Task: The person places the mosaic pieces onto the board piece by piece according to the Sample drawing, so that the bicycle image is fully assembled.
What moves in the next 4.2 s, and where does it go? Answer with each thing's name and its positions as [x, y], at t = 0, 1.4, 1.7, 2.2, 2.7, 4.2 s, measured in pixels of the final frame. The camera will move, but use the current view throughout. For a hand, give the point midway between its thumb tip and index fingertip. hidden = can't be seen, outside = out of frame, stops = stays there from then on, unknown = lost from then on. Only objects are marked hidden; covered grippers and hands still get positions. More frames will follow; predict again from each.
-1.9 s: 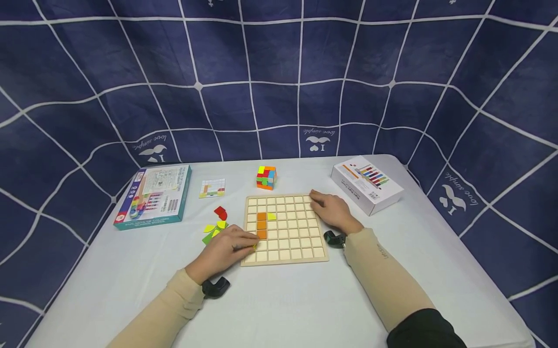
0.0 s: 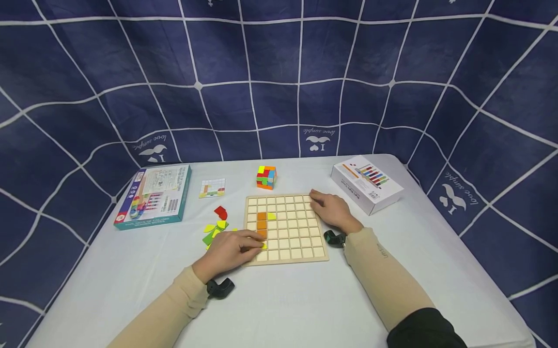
yellow quarter-circle tile: hidden [236, 236] [237, 238] [235, 239] [242, 245] [251, 255]
left hand: [258, 253] [232, 238] [235, 239] [232, 242] [238, 251] [230, 236]

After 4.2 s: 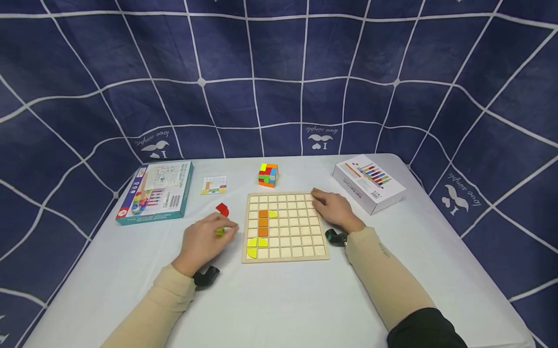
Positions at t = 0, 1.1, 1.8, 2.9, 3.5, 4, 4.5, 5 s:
yellow quarter-circle tile: hidden [221, 222] [238, 234] [236, 236] [237, 234] [261, 254] [264, 253] [264, 252]
left hand: [232, 234] [222, 226] [234, 238] [235, 239] [234, 237] [257, 258] [261, 262] [261, 262]

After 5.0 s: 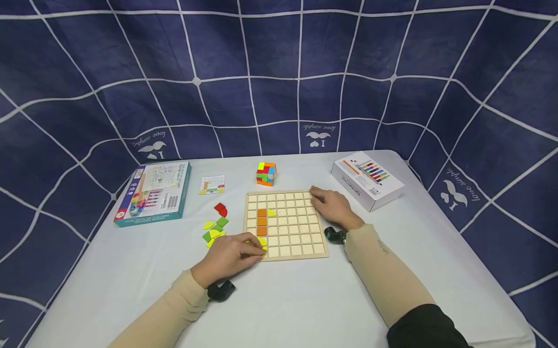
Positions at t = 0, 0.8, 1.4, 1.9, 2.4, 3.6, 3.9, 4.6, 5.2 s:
green square tile: [207, 236] [207, 236] [207, 237] [203, 236] [198, 237] [259, 241] [274, 239] stops
left hand: [259, 261] [239, 236] [199, 240] [199, 241] [193, 242] [255, 244] [271, 244] [272, 245] [217, 224]

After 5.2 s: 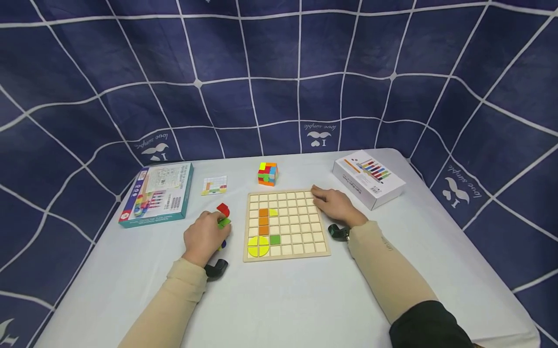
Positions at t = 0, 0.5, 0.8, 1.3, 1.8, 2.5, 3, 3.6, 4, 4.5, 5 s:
green square tile: [225, 222] [227, 223] [237, 219] [282, 240] stops
green square tile: [220, 228] [220, 228] [220, 228] [220, 228] [220, 228] [220, 228] [220, 228] [220, 228] [220, 229] [221, 226] [269, 239]
left hand: [220, 223] [222, 223] [233, 222] [279, 243] [286, 243] [285, 244] [243, 228] [206, 233] [213, 233] [216, 229] [265, 243]

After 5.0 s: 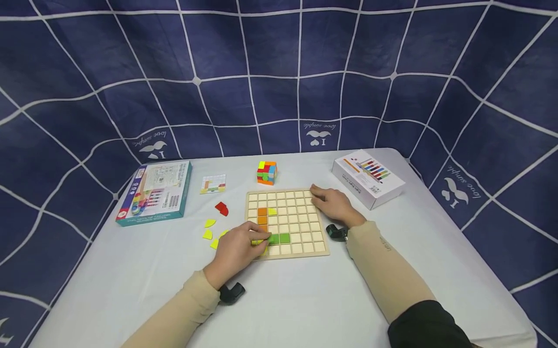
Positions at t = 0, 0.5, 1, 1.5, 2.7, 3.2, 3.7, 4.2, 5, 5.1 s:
green square tile: [268, 239] [294, 237] stops
blue semicircle tile: [222, 242] [222, 242] [222, 242] [222, 242] [220, 241] [222, 244] [226, 243] [255, 244] [274, 245] [276, 245]
left hand: [264, 242] [292, 241] [294, 242] [295, 242] [216, 247] [221, 249] [223, 247] [251, 251] [285, 254] [285, 253]

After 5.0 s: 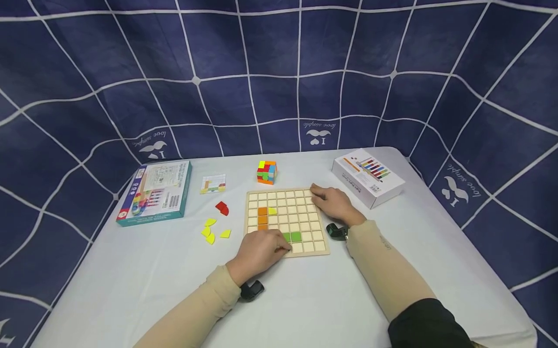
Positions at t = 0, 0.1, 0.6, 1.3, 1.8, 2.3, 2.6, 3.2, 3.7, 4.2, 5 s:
blue semicircle tile: [274, 244] [276, 244] [287, 244] stops
red mosaic tile: [224, 211] [224, 211] [224, 211] [224, 211] [224, 211] [225, 209] [226, 211] [226, 209] [231, 213] [231, 215] [234, 218]
left hand: [285, 253] [285, 253] [284, 250] [282, 247] [219, 209] [220, 214] [222, 214] [223, 213] [226, 217] [229, 217] [231, 221]

